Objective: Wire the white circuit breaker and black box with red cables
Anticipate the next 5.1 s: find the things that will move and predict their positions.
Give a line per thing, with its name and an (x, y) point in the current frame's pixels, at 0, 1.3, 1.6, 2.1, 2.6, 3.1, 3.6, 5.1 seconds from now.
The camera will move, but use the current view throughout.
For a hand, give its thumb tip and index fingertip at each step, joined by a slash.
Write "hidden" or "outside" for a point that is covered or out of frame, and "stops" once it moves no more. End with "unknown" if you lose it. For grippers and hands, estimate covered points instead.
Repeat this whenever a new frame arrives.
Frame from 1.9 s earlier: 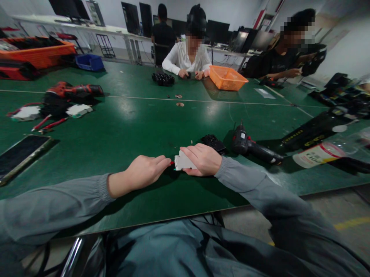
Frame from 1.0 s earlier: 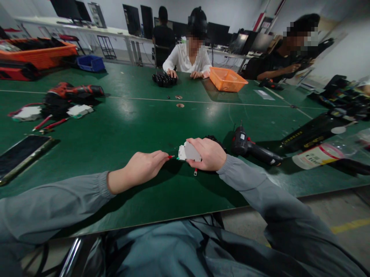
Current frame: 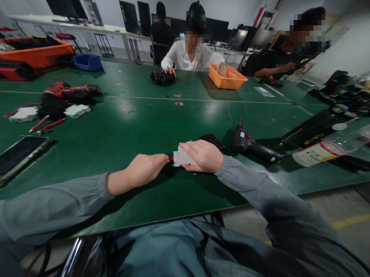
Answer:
left hand: (167, 161)/(164, 163) (168, 164)/(166, 165) (167, 163)/(166, 163) (169, 163)/(166, 164) (168, 163)/(166, 163) (167, 163)/(163, 164) (166, 163)/(162, 164) (157, 161)/(160, 159)

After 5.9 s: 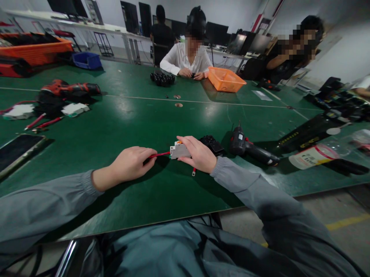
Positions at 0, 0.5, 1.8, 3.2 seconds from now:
black cordless drill: (249, 148) (249, 148) (249, 148) (259, 131)
left hand: (155, 159)/(156, 155) (155, 159)/(156, 156) (157, 156)/(158, 155) (158, 158)/(160, 148)
right hand: (180, 158)/(176, 138) (181, 158)/(175, 146) (182, 155)/(178, 146) (251, 137)/(259, 126)

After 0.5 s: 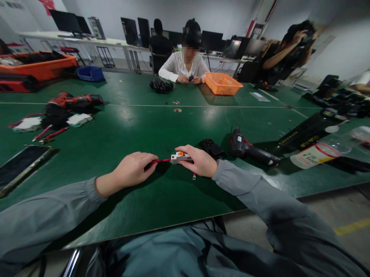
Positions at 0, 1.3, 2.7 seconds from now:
black cordless drill: (248, 149) (248, 149) (256, 132)
left hand: (156, 164)/(157, 161) (158, 161)/(159, 160) (159, 163)/(160, 153)
right hand: (181, 162)/(175, 151) (182, 159)/(178, 151) (249, 139)/(257, 128)

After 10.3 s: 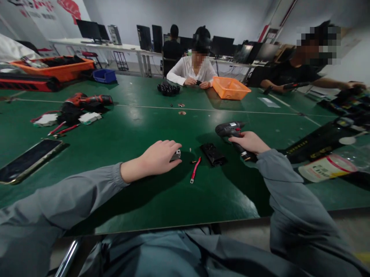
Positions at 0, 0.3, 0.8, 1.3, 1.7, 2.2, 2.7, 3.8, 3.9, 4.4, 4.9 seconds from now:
black cordless drill: (236, 137) (234, 142) (235, 144) stops
left hand: (181, 160)/(181, 148) (182, 160)/(179, 153) stops
right hand: (230, 139)/(235, 143) (228, 143)/(236, 148) (230, 145)/(239, 148) (223, 140)/(223, 138) (195, 164)/(195, 161) (200, 156)/(199, 156) (202, 154)/(202, 153) (197, 157)/(194, 156) (196, 158)/(193, 156) (195, 160)/(195, 157) (198, 158)/(197, 159)

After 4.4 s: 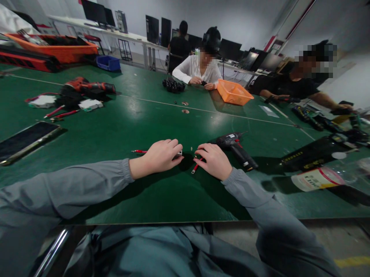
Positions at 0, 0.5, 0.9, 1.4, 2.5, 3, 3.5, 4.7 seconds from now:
red cable with ring lug: (197, 165) (197, 164) (198, 164) (196, 162) (191, 182) (197, 170) (200, 167) (194, 168)
right hand: (195, 159)/(196, 156) (198, 157)/(197, 158) (203, 158)/(199, 156) (202, 158)/(200, 157) (188, 199)/(191, 188) (195, 180)/(203, 180) (201, 169)/(205, 171) (194, 169)/(195, 169)

